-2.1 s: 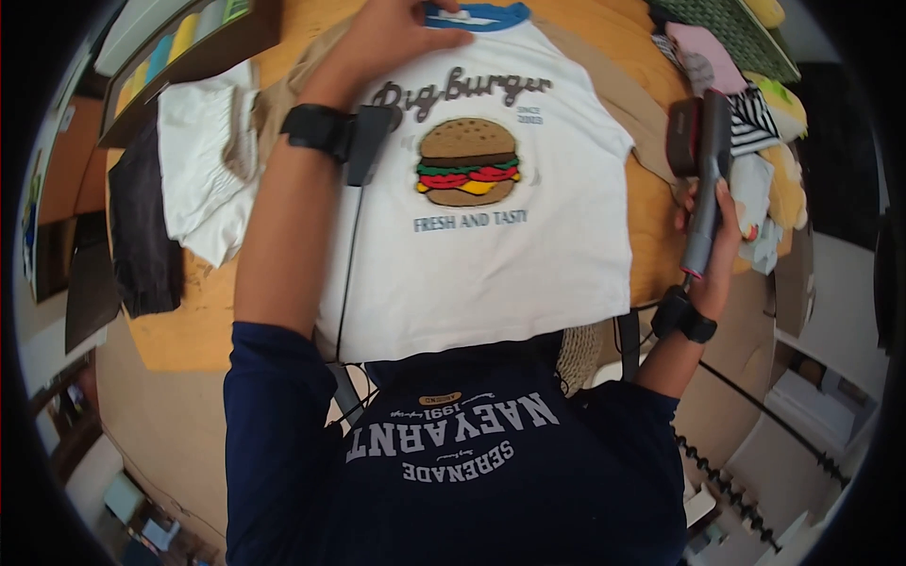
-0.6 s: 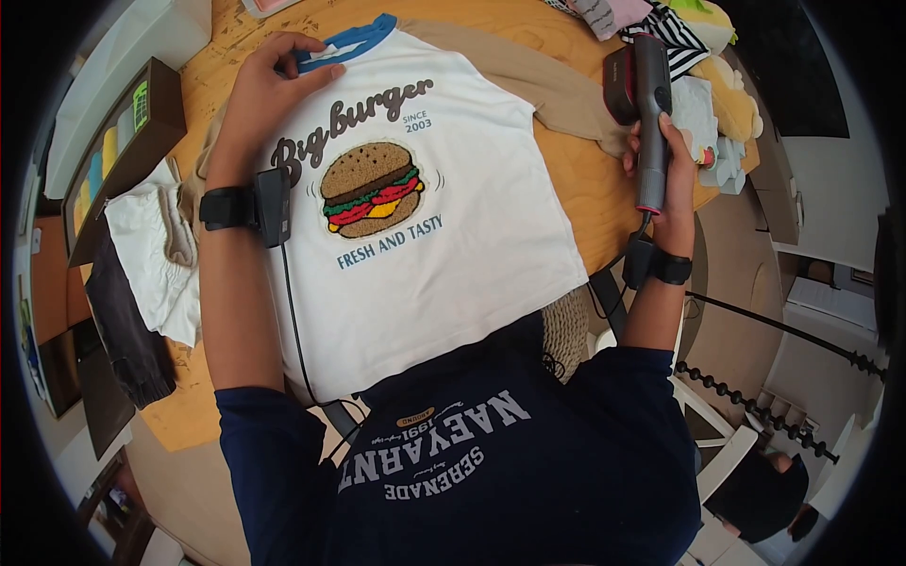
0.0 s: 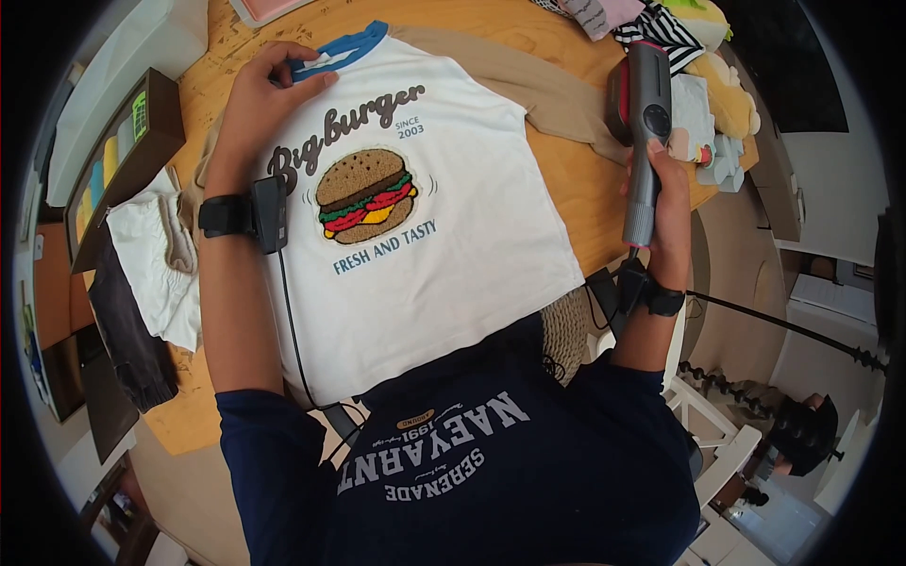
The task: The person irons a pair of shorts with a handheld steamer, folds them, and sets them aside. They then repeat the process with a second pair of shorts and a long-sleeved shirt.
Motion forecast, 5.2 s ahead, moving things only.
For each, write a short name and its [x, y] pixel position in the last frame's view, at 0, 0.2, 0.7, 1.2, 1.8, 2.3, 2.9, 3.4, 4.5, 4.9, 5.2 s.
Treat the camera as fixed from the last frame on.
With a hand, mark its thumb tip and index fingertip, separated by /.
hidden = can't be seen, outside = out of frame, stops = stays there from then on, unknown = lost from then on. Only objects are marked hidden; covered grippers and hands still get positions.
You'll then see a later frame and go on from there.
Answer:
gray and red handheld steamer: [648, 125] [597, 128] [569, 128] [619, 139] [667, 136] [665, 131] [367, 119] [266, 136] [274, 139] stops
left hand: [329, 81]/[313, 62] [329, 81]/[315, 63] [329, 76]/[315, 58] [326, 76]/[315, 62] [327, 76]/[314, 63] [324, 64]/[313, 56] [323, 91]/[329, 142] [264, 141]/[257, 179] [257, 158]/[257, 179] stops
right hand: [657, 137]/[629, 154] [619, 154]/[589, 176] [585, 144]/[554, 173] [632, 152]/[599, 172] [681, 145]/[651, 157] [680, 140]/[647, 151] [382, 143]/[362, 180] [283, 152]/[280, 184] [276, 158]/[293, 194] stops

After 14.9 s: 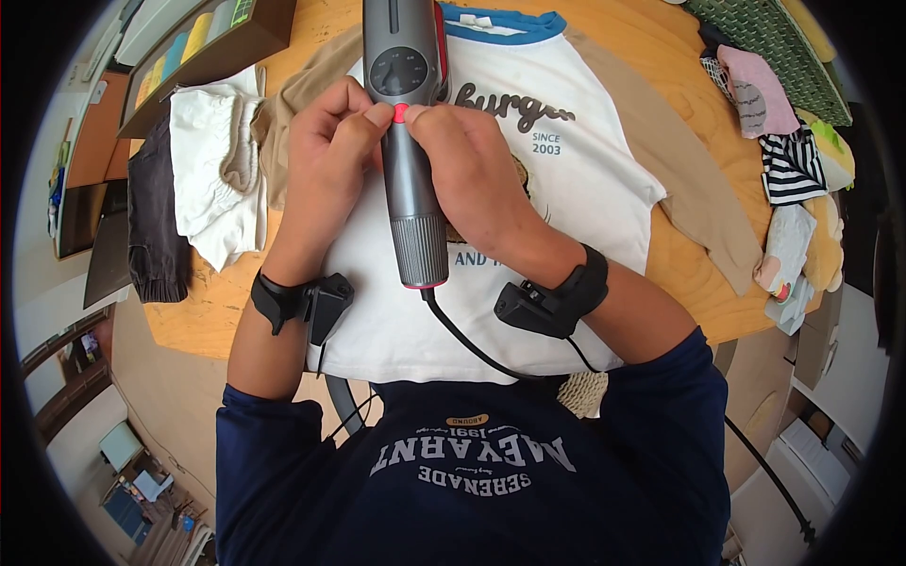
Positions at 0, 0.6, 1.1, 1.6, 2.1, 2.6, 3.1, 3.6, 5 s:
left hand: [383, 104]/[375, 128] [381, 105]/[374, 127] [382, 105]/[375, 127] [381, 105]/[373, 127] [380, 105]/[372, 129] [383, 106]/[375, 128] [376, 107]/[371, 126] [377, 105]/[368, 146] [380, 99]/[380, 139]

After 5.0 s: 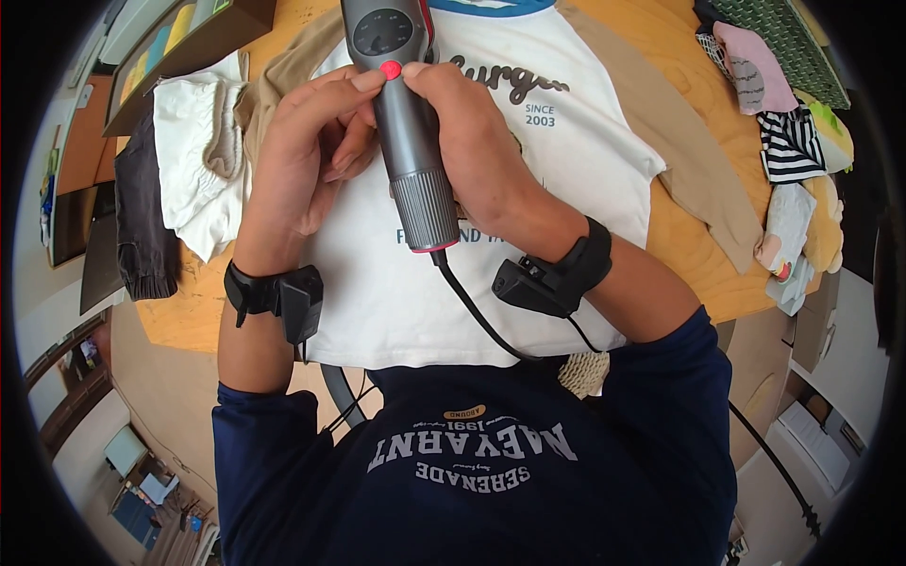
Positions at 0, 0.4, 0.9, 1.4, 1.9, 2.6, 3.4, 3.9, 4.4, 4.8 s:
right hand: [413, 72]/[382, 120] [413, 67]/[380, 114] [411, 67]/[376, 115] [411, 66]/[377, 118] [410, 65]/[376, 118] [411, 63]/[379, 119] [411, 63]/[377, 113] [400, 60]/[375, 117] [397, 62]/[372, 119] [391, 72]/[378, 129]

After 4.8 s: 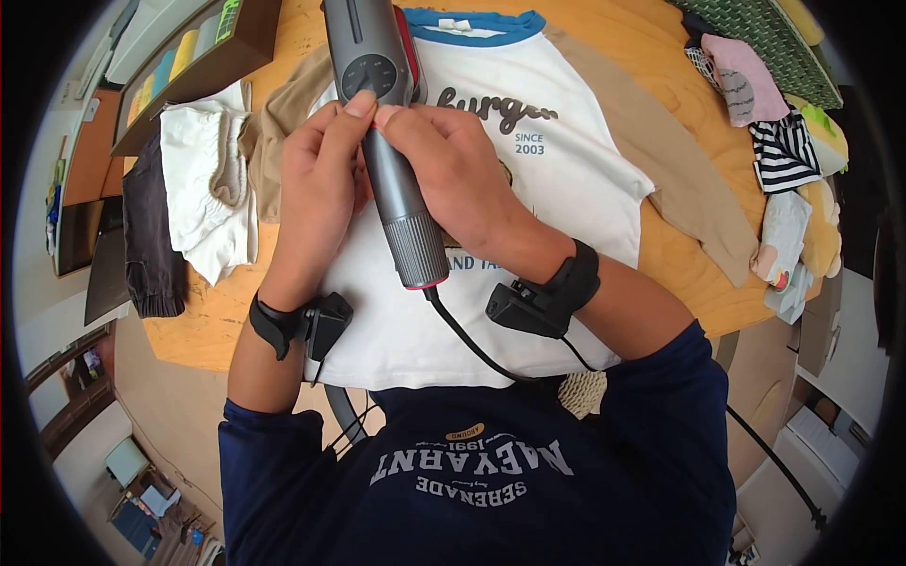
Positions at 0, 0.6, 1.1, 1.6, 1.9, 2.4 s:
gray and red handheld steamer: [377, 92] [368, 102] [381, 113] [386, 183] [389, 229] [425, 263]
left hand: [361, 92]/[369, 134] [362, 106]/[372, 128] [410, 166]/[418, 144] [385, 235]/[412, 203] [379, 305]/[394, 246] [411, 329]/[434, 278]
right hand: [381, 112]/[372, 165] [387, 108]/[384, 164] [477, 26]/[477, 72] [467, 29]/[466, 74] stops

